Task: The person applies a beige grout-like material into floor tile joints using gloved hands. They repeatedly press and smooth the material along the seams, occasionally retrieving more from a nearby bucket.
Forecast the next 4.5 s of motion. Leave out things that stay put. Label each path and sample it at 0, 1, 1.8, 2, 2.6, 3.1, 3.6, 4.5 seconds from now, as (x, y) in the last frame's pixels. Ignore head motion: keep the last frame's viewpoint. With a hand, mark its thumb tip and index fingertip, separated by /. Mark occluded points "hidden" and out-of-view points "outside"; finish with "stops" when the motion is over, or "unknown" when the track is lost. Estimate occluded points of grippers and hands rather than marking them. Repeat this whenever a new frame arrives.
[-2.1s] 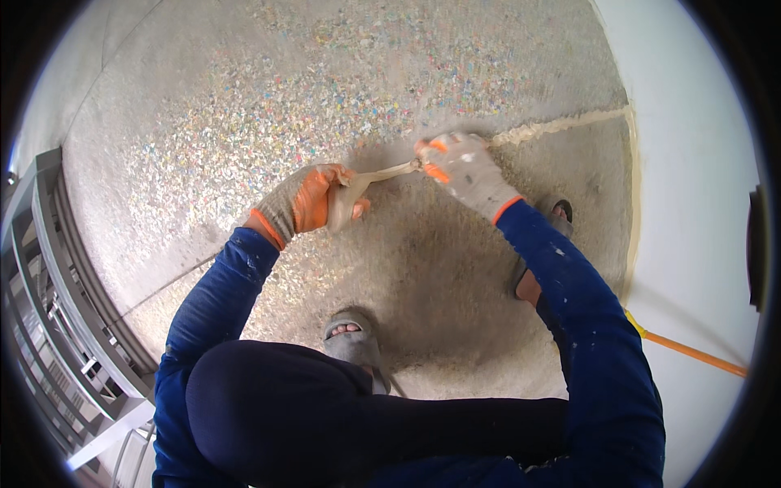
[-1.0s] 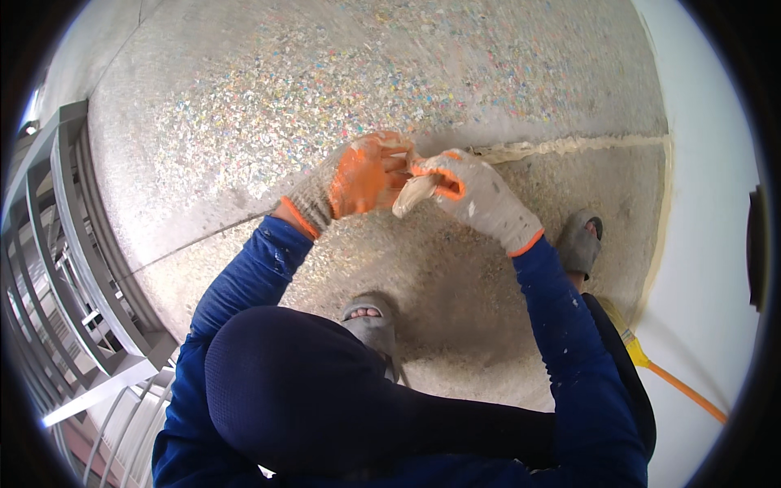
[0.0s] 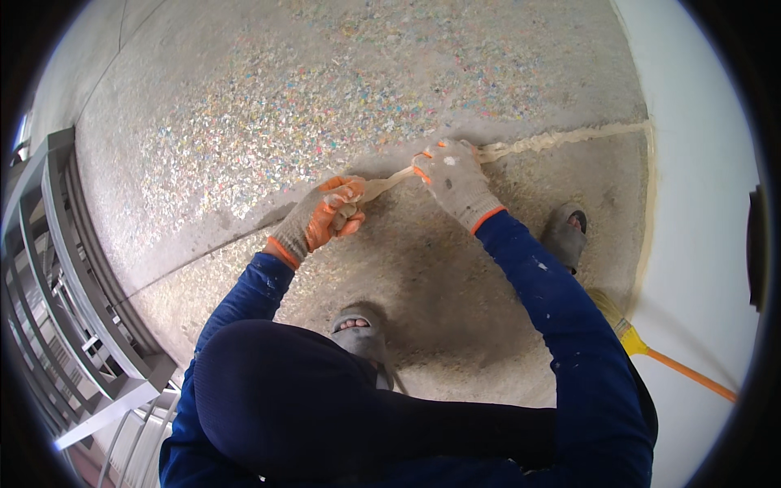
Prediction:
beige putty strand: (376, 187) (370, 188) (345, 196) (338, 198) (324, 204) (313, 208) (294, 214) (282, 218)
left hand: (352, 187)/(362, 186) (354, 193)/(352, 192) (334, 202)/(323, 183) (327, 210)/(321, 198) (307, 217)/(307, 194) (296, 223)/(291, 207) (285, 230)/(285, 205) (270, 233)/(266, 216)
right hand: (428, 174)/(423, 168) (410, 177)/(406, 173) (377, 189)/(374, 185) (369, 193)/(363, 188) (346, 201)/(342, 191) (345, 200)/(342, 195) (324, 206)/(318, 198) (305, 207)/(306, 202)

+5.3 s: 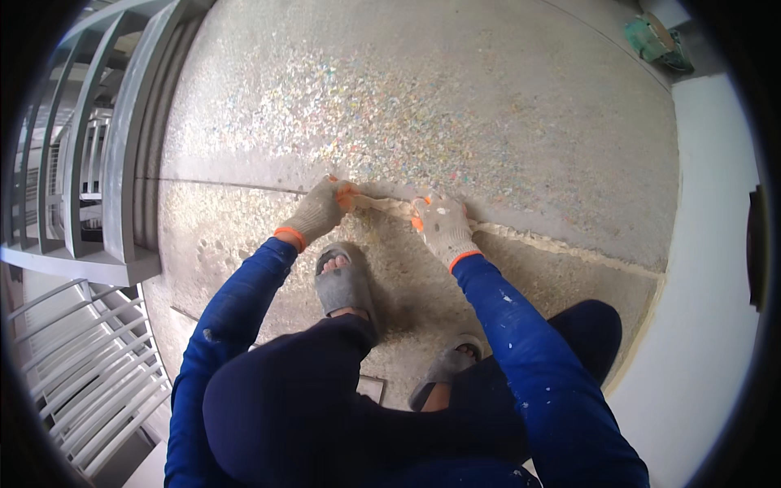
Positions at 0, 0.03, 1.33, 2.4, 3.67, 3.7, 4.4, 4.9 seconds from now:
beige putty strand: (372, 203) (372, 203) (346, 198) (351, 203) (316, 195) (320, 196) (298, 191) (284, 188)
left hand: (349, 201)/(358, 190) (347, 204)/(355, 193) (328, 201)/(334, 188) (352, 201)/(351, 194) (307, 197)/(310, 193) (306, 197)/(309, 192) (300, 193)/(301, 180) (273, 193)/(276, 183)
right hand: (421, 211)/(422, 200) (418, 212)/(418, 201) (370, 204)/(365, 193) (372, 204)/(367, 189) (347, 194)/(342, 186) (347, 194)/(343, 185) (314, 195)/(317, 191) (310, 198)/(311, 190)

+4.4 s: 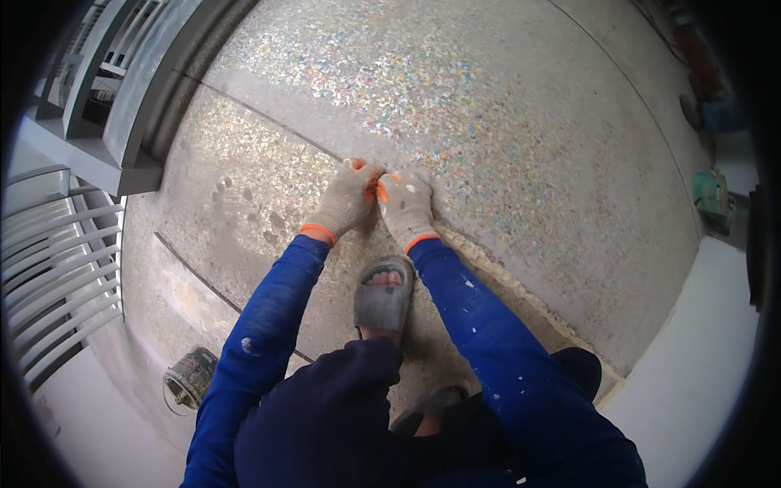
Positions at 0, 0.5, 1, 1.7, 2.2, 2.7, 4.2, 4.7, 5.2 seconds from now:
beige putty strand: (372, 183) (356, 172) (344, 165) (326, 155) (325, 154) (352, 170) stops
left hand: (370, 185)/(377, 172) (338, 170)/(344, 158) (325, 157)/(329, 155) (307, 144)/(306, 139) (313, 147)/(316, 143) (347, 165)/(321, 141) (314, 147)/(299, 142) (180, 352)/(171, 346) (189, 432)/(206, 419)
right hand: (384, 193)/(387, 189) (376, 194)/(380, 185) (364, 180)/(367, 175) (350, 168)/(353, 162) (338, 157)/(342, 154) (411, 220)/(411, 209) (550, 340)/(543, 322) (536, 291)/(529, 280) (472, 263)/(467, 254)

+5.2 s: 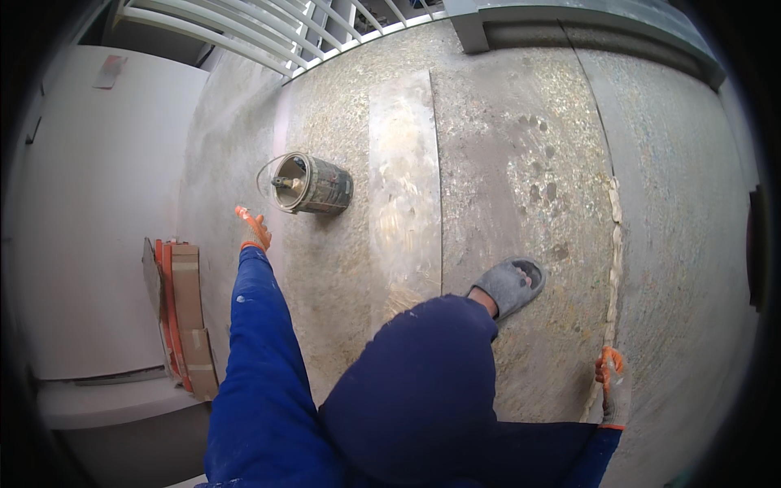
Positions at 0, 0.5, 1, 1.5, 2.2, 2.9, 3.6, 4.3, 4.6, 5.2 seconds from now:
stained bucket with tools: (311, 184) (311, 187) (369, 160) (514, 151) stops
left hand: (236, 209)/(256, 217) (252, 158)/(257, 160) (244, 92)/(288, 100) (439, 69)/(459, 87) (511, 168)/(509, 164) (513, 150)/(511, 140) (501, 148)/(500, 143) (520, 124)/(524, 128) (543, 116)/(543, 125) (608, 221)/(605, 191)
right hand: (607, 355)/(603, 347) (590, 346)/(589, 339) (592, 363)/(592, 352) (592, 384)/(593, 378) (593, 386)/(595, 377) (594, 386)/(598, 376) (586, 388)/(592, 378) (584, 383)/(586, 375) (584, 398)/(589, 389) (562, 444)/(574, 435)

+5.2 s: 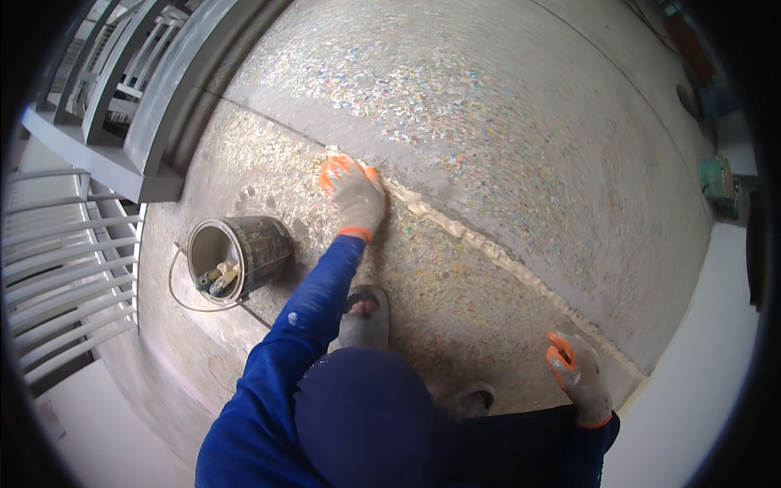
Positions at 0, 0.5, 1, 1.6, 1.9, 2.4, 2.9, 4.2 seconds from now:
left hand: (372, 171)/(345, 157) (373, 168)/(337, 161) (351, 158)/(324, 142) (370, 183)/(356, 154) (369, 204)/(334, 187) (381, 183)/(348, 161) (403, 191)/(372, 166) (362, 156)/(329, 137)
right hand: (551, 356)/(553, 338) (552, 366)/(557, 343) (551, 364)/(555, 345) (552, 369)/(557, 347) (550, 372)/(552, 351) (544, 367)/(549, 345) (542, 367)/(547, 344) (546, 376)/(551, 355)

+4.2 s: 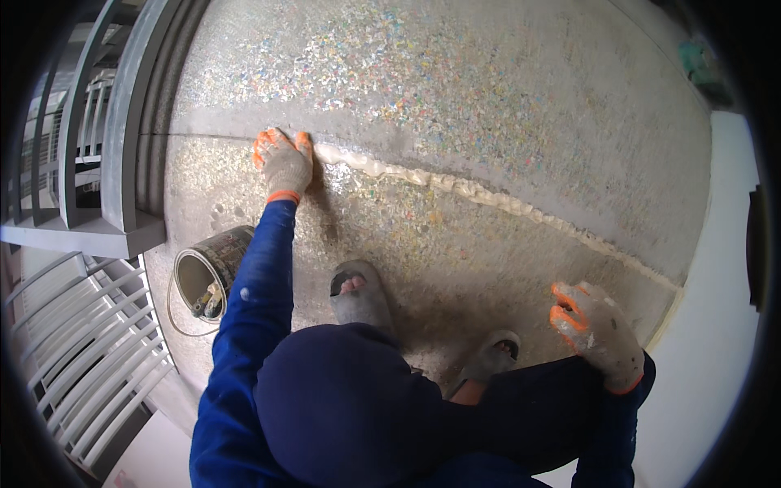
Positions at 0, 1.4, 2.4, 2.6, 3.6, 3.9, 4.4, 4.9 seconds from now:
left hand: (309, 136)/(273, 131) (319, 285)/(301, 263) (208, 275)/(213, 262) (235, 252)/(230, 239) (266, 301)/(256, 275) (266, 309)/(259, 281) (157, 340)/(149, 288) (194, 388)/(181, 328)
right hand: (558, 319)/(559, 293) (340, 194)/(328, 152) (375, 206)/(363, 165) (377, 220)/(360, 188) (425, 228)/(426, 186) (364, 213)/(359, 172) (396, 216)/(405, 168) (426, 233)/(437, 191)

